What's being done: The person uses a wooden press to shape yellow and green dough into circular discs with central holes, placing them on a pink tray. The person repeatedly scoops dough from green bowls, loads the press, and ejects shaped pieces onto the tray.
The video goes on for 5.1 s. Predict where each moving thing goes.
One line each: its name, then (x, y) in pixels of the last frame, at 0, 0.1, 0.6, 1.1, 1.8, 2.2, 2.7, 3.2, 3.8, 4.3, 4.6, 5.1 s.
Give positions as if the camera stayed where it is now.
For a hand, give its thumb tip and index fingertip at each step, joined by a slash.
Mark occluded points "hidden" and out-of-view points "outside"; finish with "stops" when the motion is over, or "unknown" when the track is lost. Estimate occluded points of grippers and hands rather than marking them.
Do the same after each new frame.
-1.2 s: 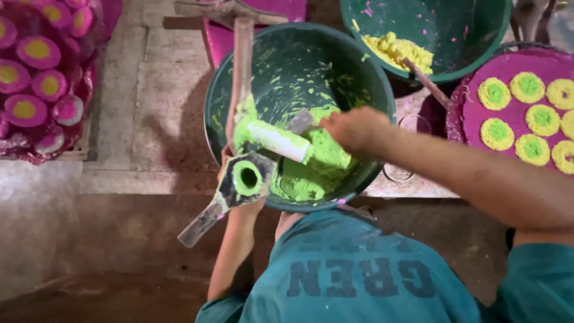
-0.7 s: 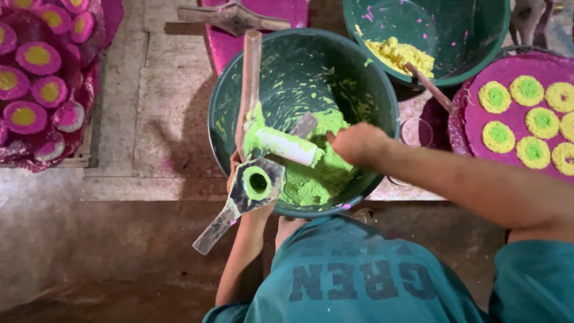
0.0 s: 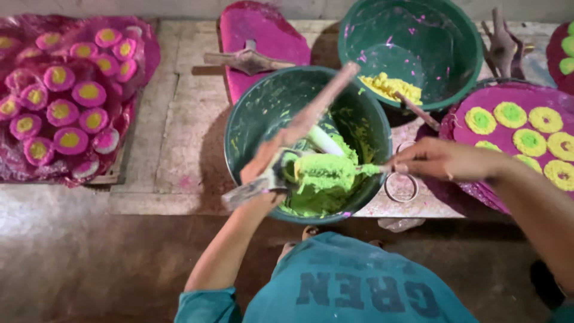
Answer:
wooden dough press: (287, 160) (303, 166) (305, 166) (313, 161) (329, 163) (284, 133) (301, 109) (275, 74) (530, 205) outside outside outside
wooden-handled spoon coated in green dough: (354, 170) (357, 160) (351, 179) (369, 176) (351, 176) (371, 141) (353, 135) (317, 169) (312, 181) stops
round pink tray with yellow dough rings: (518, 144) (518, 144) (518, 144) (518, 144) (518, 144) (518, 144) (518, 144) (518, 144) (518, 144) (518, 144) (532, 150) (485, 159)
left hand: (294, 168)/(282, 133) (310, 189)/(301, 143) (320, 194)/(317, 152) (323, 182)/(315, 148) (339, 184)/(338, 142) (310, 140)/(298, 112) (323, 132)/(318, 101) (298, 107)/(283, 89) (490, 228)/(494, 206) (562, 224)/(567, 210) (514, 175)/(484, 152) (417, 144)/(416, 124)
right hand: (390, 172)/(376, 170) (388, 165)/(374, 160) (414, 204)/(399, 185) (447, 205)/(427, 182) (395, 197)/(391, 184) (417, 166)/(408, 143) (373, 165)/(366, 141) (358, 184)/(344, 163) outside outside outside outside

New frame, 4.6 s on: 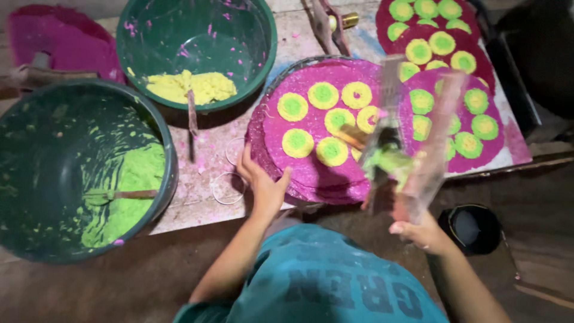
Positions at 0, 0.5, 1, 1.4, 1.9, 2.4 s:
wooden dough press: (399, 157) (415, 140) (323, 160) (333, 146) (327, 141) (363, 147)
round pink tray with yellow dough rings: (330, 127) (322, 135) (307, 117) stops
left hand: (293, 163)/(260, 143) (248, 132)/(244, 111) (258, 93)/(309, 81) (280, 94)/(292, 88) (272, 84)/(284, 83) (316, 81)/(325, 82)
right hand: (393, 228)/(386, 189) (403, 204)/(390, 170) (373, 179)/(340, 197) (368, 162)/(354, 179) (360, 167)/(354, 188) (397, 170)/(387, 188)

